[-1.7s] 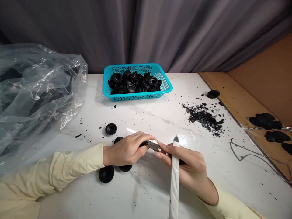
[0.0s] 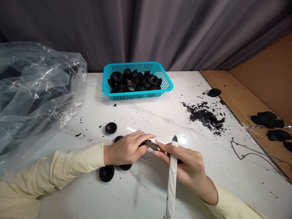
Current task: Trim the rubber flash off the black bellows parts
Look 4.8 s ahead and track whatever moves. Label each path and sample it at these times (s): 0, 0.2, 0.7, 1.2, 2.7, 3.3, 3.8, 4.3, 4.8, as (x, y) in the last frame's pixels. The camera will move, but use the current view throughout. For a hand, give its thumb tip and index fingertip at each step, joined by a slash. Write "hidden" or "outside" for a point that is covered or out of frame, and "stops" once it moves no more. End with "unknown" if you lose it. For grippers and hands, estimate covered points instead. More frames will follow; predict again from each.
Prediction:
long white-wrapped trimming blade: (172, 180) (172, 180) (176, 181) (174, 181) (237, 90) (209, 88) (256, 65) (241, 85) (232, 94)
pink thread snips: (157, 147) (157, 147) (159, 147) (158, 146) (165, 136) stops
black rubber bellows: (145, 144) (144, 144) (144, 143) (144, 143) (150, 108) (146, 108) (143, 115) (145, 123) (145, 123)
left hand: (146, 144)/(156, 139) (146, 145)/(157, 139) (146, 144)/(156, 138) (147, 145)/(157, 138) (149, 118)/(150, 103) (142, 107)/(143, 105) (145, 111)/(133, 116) (147, 118)/(135, 122) (146, 118)/(135, 124)
right hand: (159, 152)/(156, 149) (158, 152)/(155, 149) (161, 152)/(158, 148) (161, 151)/(158, 147) (162, 106)/(188, 100) (160, 106)/(180, 101) (187, 67)/(159, 97) (160, 103)/(169, 113) (155, 106)/(175, 121)

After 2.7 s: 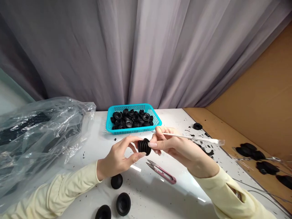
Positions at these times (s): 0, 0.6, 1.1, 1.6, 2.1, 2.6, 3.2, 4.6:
long white-wrapped trimming blade: (188, 137) (178, 133) (192, 125) (186, 136) (182, 141) (184, 141) (176, 150) (188, 139)
black rubber bellows: (144, 147) (142, 146) (140, 151) (142, 157) (142, 158) (142, 158) (143, 160) (141, 156)
left hand: (144, 154)/(144, 142) (139, 145)/(140, 143) (141, 148)/(133, 152) (143, 153)/(135, 157) (143, 154)/(135, 158) (143, 153)/(135, 158) (143, 155)/(136, 158) (142, 152)/(134, 156)
right hand: (150, 146)/(168, 141) (150, 145)/(165, 141) (161, 122)/(151, 137) (149, 143)/(156, 150) (146, 146)/(160, 157) (147, 145)/(157, 157) (146, 140)/(145, 146) (147, 142)/(153, 152)

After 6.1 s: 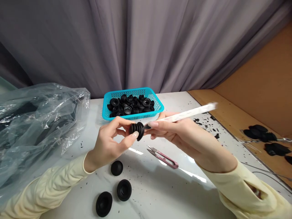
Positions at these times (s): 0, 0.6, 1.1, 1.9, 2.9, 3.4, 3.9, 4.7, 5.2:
long white-wrapped trimming blade: (181, 116) (208, 118) (191, 118) (181, 114) (197, 123) (201, 130) (202, 133) (203, 146) (201, 137)
black rubber bellows: (137, 131) (134, 124) (138, 127) (139, 130) (137, 138) (136, 139) stops
left hand: (135, 133)/(135, 127) (139, 130)/(132, 114) (140, 135)/(140, 124) (140, 134)/(141, 127) (138, 137)/(136, 136) (135, 138)/(134, 140) (134, 138)/(134, 142) (135, 137)/(132, 139) (134, 137)/(130, 140)
right hand: (148, 123)/(152, 129) (152, 121)/(160, 134) (147, 121)/(155, 133) (149, 121)/(154, 127) (146, 130)/(163, 141) (145, 136)/(163, 148) (147, 135)/(163, 147) (147, 134)/(152, 144) (144, 137)/(161, 147)

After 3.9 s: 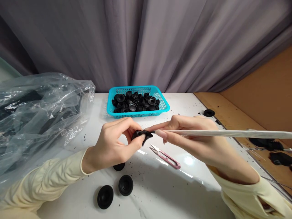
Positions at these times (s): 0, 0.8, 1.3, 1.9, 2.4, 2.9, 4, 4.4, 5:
long white-wrapped trimming blade: (220, 133) (219, 147) (219, 137) (218, 137) (218, 141) (218, 157) (218, 143) (217, 150) (204, 167)
left hand: (141, 134)/(142, 138) (143, 133)/(139, 135) (142, 133)/(138, 136) (143, 133)/(138, 135) (143, 133)/(138, 135) (143, 131)/(136, 133) stops
right hand: (157, 132)/(173, 145) (156, 131)/(161, 141) (154, 133)/(171, 145) (154, 133)/(165, 145) (153, 132)/(159, 141) (152, 131)/(153, 138) (152, 132)/(157, 142) (152, 133)/(155, 140) (150, 132)/(149, 140)

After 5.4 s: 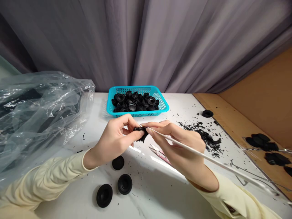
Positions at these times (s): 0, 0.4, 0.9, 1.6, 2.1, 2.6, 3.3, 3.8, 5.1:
long white-wrapped trimming blade: (210, 159) (218, 142) (218, 147) (214, 146) (212, 150) (212, 155) (203, 175) (180, 179) (265, 191)
black rubber bellows: (141, 133) (142, 134) (142, 134) (142, 134) (140, 135) (140, 134) (140, 135) (140, 134) (145, 143)
left hand: (144, 131)/(137, 134) (143, 131)/(136, 133) (143, 131)/(135, 132) (142, 132)/(132, 136) (142, 133)/(134, 137) (141, 133)/(134, 137) (140, 134)/(134, 137) (139, 134)/(134, 137) (144, 140)/(146, 138)
right hand: (152, 131)/(151, 138) (152, 130)/(156, 140) (152, 131)/(155, 141) (149, 136)/(152, 140) (150, 136)/(153, 143) (151, 134)/(151, 141) (153, 137)/(150, 148) (151, 140)/(144, 149) (194, 137)/(182, 129)

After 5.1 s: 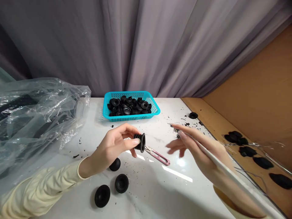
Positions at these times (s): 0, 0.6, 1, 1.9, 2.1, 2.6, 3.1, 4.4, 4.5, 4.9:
long white-wrapped trimming blade: (227, 171) (207, 194) (209, 196) (213, 196) (221, 197) (210, 189) (195, 187) (175, 167) (177, 169) (179, 159)
black rubber bellows: (140, 142) (148, 143) (153, 148) (155, 150) (155, 150) (133, 102) hidden hidden hidden hidden
black rubber bellows: hidden hidden hidden (119, 145) (119, 145) (119, 145) (119, 145) (140, 145) (142, 146) (143, 144)
left hand: (139, 139)/(140, 137) (144, 151)/(147, 136) (149, 156)/(156, 143) (150, 155)/(158, 149) (149, 155)/(158, 150) (134, 110)/(136, 102) unknown
right hand: (179, 135)/(170, 129) (177, 160)/(168, 142) (177, 157)/(174, 136) (181, 161)/(177, 140) (184, 158)/(181, 139) (177, 146)/(169, 136) (172, 149)/(165, 140) (140, 150)/(150, 154) (141, 150)/(151, 155) (143, 141)/(151, 155)

